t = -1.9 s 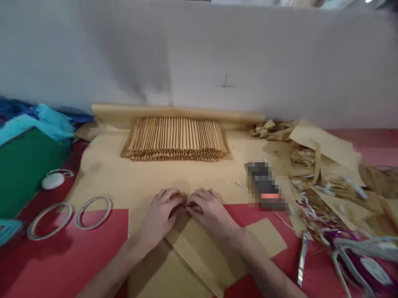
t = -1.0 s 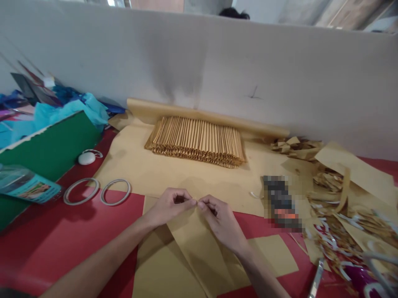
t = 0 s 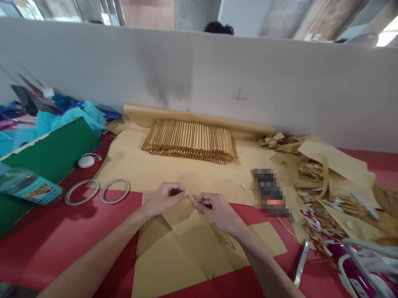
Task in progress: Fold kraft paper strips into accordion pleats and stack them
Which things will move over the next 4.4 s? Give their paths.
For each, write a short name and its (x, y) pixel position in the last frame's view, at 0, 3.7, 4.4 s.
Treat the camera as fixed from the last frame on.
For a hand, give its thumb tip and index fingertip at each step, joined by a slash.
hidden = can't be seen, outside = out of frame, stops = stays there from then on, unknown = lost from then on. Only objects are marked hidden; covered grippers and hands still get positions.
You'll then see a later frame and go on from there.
small folded kraft paper sheet: (197, 230) (193, 207) (193, 208)
right hand: (192, 204)/(196, 210) (201, 195)/(198, 194) (201, 195)/(198, 194)

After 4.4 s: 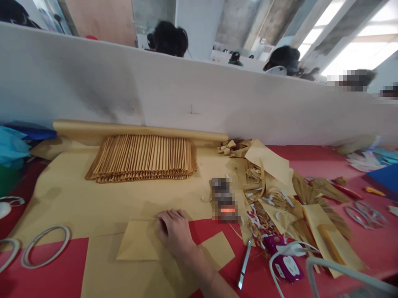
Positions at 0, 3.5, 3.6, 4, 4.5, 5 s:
small folded kraft paper sheet: (151, 239) (151, 240) (152, 240) (152, 239) (150, 239) (162, 221)
right hand: (160, 221)/(157, 221) (160, 221)/(156, 222) (160, 221)/(156, 221) (160, 221)/(156, 222) (161, 220)/(157, 222) (167, 204)/(165, 206)

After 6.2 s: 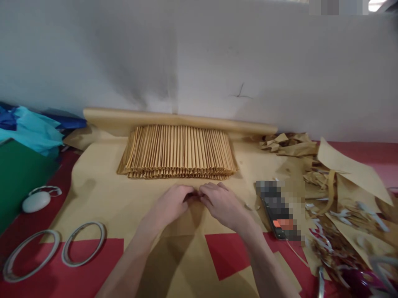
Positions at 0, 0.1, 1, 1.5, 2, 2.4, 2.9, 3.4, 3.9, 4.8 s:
small folded kraft paper sheet: (195, 215) (195, 217) (195, 217) (198, 220) (196, 219) (199, 218) (202, 242) (194, 242) (203, 242) (204, 232)
left hand: (191, 197)/(198, 201) (193, 198)/(199, 203) (196, 191)/(195, 200) (199, 196)/(196, 203) (196, 196)/(195, 201) (199, 197)/(197, 203) (192, 220)/(194, 222) (189, 221)/(191, 221) (191, 220)/(191, 224) (191, 218)/(194, 218)
right hand: (203, 194)/(200, 199) (202, 195)/(200, 199) (206, 186)/(212, 196) (208, 186)/(211, 196) (200, 187)/(204, 195) (207, 186)/(208, 192) (214, 216)/(211, 221) (199, 219)/(196, 223) (216, 217)/(216, 222) (218, 212)/(212, 210)

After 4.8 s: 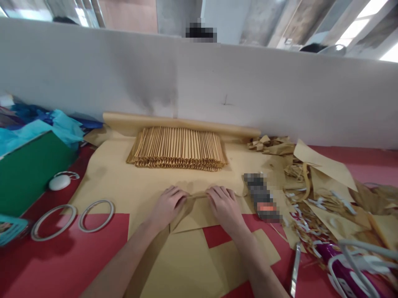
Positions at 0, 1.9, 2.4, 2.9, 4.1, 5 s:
small folded kraft paper sheet: (198, 211) (199, 211) (199, 216) (199, 213) (194, 219) (194, 225)
left hand: (187, 198)/(190, 199) (186, 200)/(192, 200) (188, 204)/(191, 203) (188, 203)/(190, 202) (188, 204)/(191, 202) (191, 210)/(191, 205)

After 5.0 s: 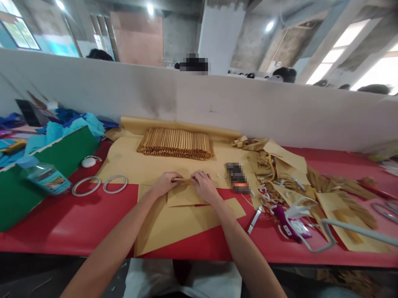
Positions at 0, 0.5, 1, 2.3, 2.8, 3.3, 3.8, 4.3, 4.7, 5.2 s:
right hand: (193, 179)/(190, 181) (198, 173)/(197, 174) (190, 183)/(188, 181) stops

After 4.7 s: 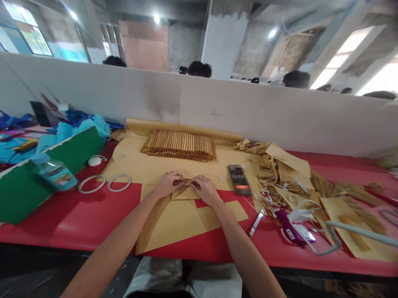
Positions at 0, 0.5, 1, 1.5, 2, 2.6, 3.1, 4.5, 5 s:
small folded kraft paper sheet: (187, 190) (188, 190) (188, 189) (188, 189) (188, 188) (187, 189) (190, 180) stops
left hand: (186, 183)/(186, 183) (185, 182)/(185, 182) (186, 180)/(185, 182) (186, 180)/(185, 181) (186, 180)/(185, 182) (186, 185)/(186, 183) (186, 184)/(185, 186) (174, 193)/(183, 191) (184, 185)/(184, 187)
right hand: (191, 184)/(189, 184) (191, 183)/(190, 184) (192, 183)/(190, 182) (192, 182)/(190, 182) (192, 182)/(190, 182) (191, 183)/(190, 184) (193, 186)/(191, 186) (217, 197)/(211, 193) (196, 187)/(195, 189)

